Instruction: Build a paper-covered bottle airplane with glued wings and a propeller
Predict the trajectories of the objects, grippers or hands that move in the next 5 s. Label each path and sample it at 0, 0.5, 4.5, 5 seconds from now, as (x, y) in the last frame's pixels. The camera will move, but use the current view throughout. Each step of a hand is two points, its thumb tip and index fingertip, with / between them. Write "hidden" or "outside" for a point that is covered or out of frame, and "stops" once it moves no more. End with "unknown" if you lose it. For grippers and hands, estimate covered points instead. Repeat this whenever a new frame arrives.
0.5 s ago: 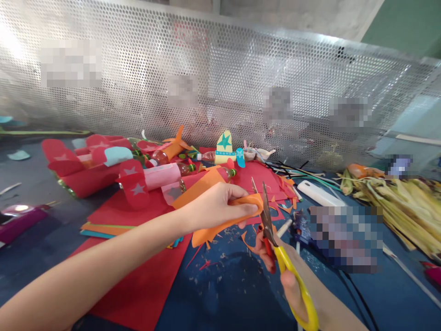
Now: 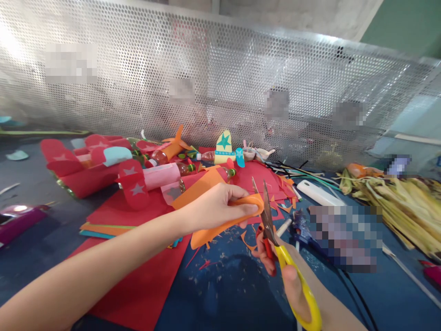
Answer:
rounded orange paper strip: (226, 222) (221, 222) (208, 204) (211, 190)
left hand: (260, 209)/(250, 220) (256, 210)/(247, 218) (252, 205)/(250, 226) (252, 205)/(249, 217)

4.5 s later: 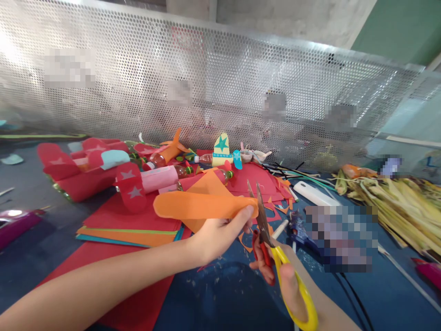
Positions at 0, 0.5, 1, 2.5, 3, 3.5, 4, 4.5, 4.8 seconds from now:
rounded orange paper strip: (205, 206) (208, 192) (210, 188) (218, 175) (225, 169) (229, 167) (227, 169) (228, 173) (230, 171)
left hand: (248, 206)/(247, 227) (249, 206)/(245, 218) (249, 204)/(244, 216) (248, 198)/(246, 212) (246, 195)/(245, 207) (244, 192)/(243, 206) (244, 192)/(244, 206) (245, 196)/(244, 211) (248, 200)/(248, 212)

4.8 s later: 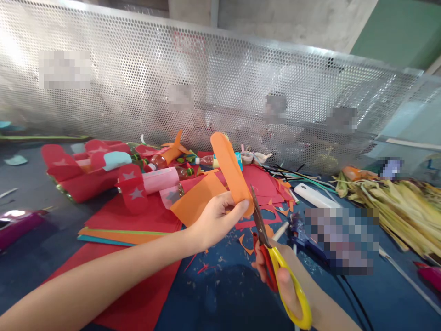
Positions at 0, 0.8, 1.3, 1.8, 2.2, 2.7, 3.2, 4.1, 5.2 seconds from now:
rounded orange paper strip: (232, 173) (237, 182) (262, 200) (266, 224) (261, 226) (259, 224) (253, 233) (248, 258) (245, 267)
scissors with yellow and red handles: (271, 253) (274, 234) (254, 219) stops
left hand: (249, 202)/(248, 214) (255, 205)/(251, 222) (264, 231)/(253, 244) (262, 244)/(255, 253) (250, 244)/(249, 244) (235, 234)/(239, 233) (239, 241)/(242, 238) (236, 245)/(237, 241) (239, 247)/(238, 250)
right hand: (286, 272)/(259, 264) (265, 228)/(260, 243) (264, 220)/(257, 221) (269, 218)/(266, 215) (263, 223)/(263, 222) (262, 223)/(264, 221) (256, 229)/(261, 230) (247, 254)/(244, 251) (242, 247)/(240, 244)

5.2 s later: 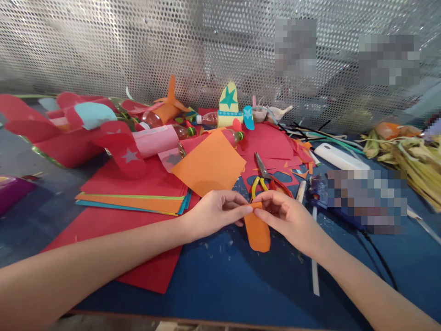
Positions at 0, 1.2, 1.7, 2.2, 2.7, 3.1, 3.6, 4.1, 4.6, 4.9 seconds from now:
rounded orange paper strip: (258, 229) (260, 238) (256, 226) (258, 228) (256, 232) (263, 226) (256, 224) (251, 223) stops
left hand: (251, 210)/(249, 213) (253, 216)/(252, 219) (249, 205)/(249, 207) (251, 207)/(246, 213) (250, 210)/(247, 216) (248, 221)/(254, 219) (252, 240)/(250, 245) (246, 241)/(245, 246) (243, 239)/(239, 243) (242, 240)/(246, 239)
right hand: (255, 211)/(252, 206) (255, 208)/(256, 216) (254, 211)/(256, 216) (254, 211)/(259, 221) (254, 217)/(256, 224) (259, 211)/(258, 217) (267, 216)/(267, 216) (257, 248)/(258, 251) (255, 244)/(258, 247) (255, 241)/(259, 246)

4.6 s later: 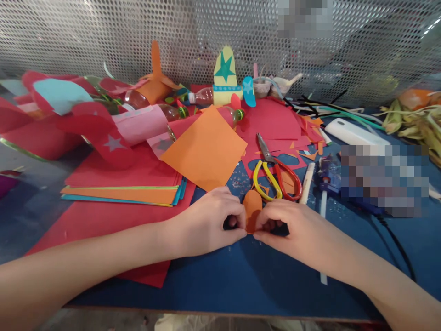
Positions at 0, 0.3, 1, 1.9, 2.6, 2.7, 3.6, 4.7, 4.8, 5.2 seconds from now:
left hand: (244, 229)/(239, 234) (242, 230)/(246, 229) (247, 218)/(250, 193) (244, 226)/(251, 213) (236, 227)/(248, 221) (237, 229)/(246, 226) (245, 228)/(250, 221) (256, 231)/(251, 202) (253, 231)/(249, 211) (248, 228)/(247, 227)
right hand: (257, 233)/(259, 237) (257, 230)/(260, 236) (257, 232)/(259, 235) (257, 226)/(261, 225) (258, 232)/(259, 234) (259, 232)/(260, 236) (259, 229)/(260, 233) (263, 214)/(261, 207) (263, 220)/(264, 216) (258, 230)/(258, 231)

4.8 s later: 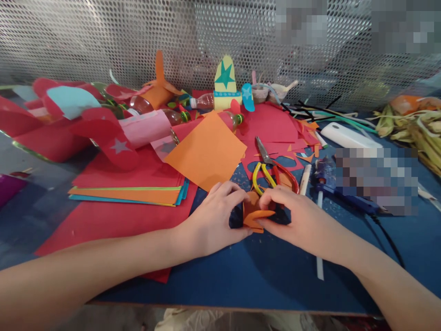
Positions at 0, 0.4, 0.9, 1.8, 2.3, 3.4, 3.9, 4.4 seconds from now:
rounded orange paper strip: (255, 215) (254, 216) (258, 227) (253, 213) (255, 213) (248, 193) stops
blue hot glue gun: (336, 188) (336, 188) (336, 188) (336, 188) (336, 188) (336, 188) (336, 188) (348, 181)
left hand: (253, 230)/(249, 210) (248, 227)/(247, 226) (244, 224)/(248, 229) (248, 225)/(245, 227) (250, 224)/(246, 222) (240, 203)/(241, 208) (245, 201)/(238, 210) (243, 195)/(232, 210)
right hand: (262, 219)/(263, 215) (258, 229)/(258, 230) (266, 226)/(259, 233) (262, 226)/(264, 227) (262, 226)/(263, 225) (315, 163)/(312, 164) (342, 188)/(334, 186) (340, 197)/(340, 183)

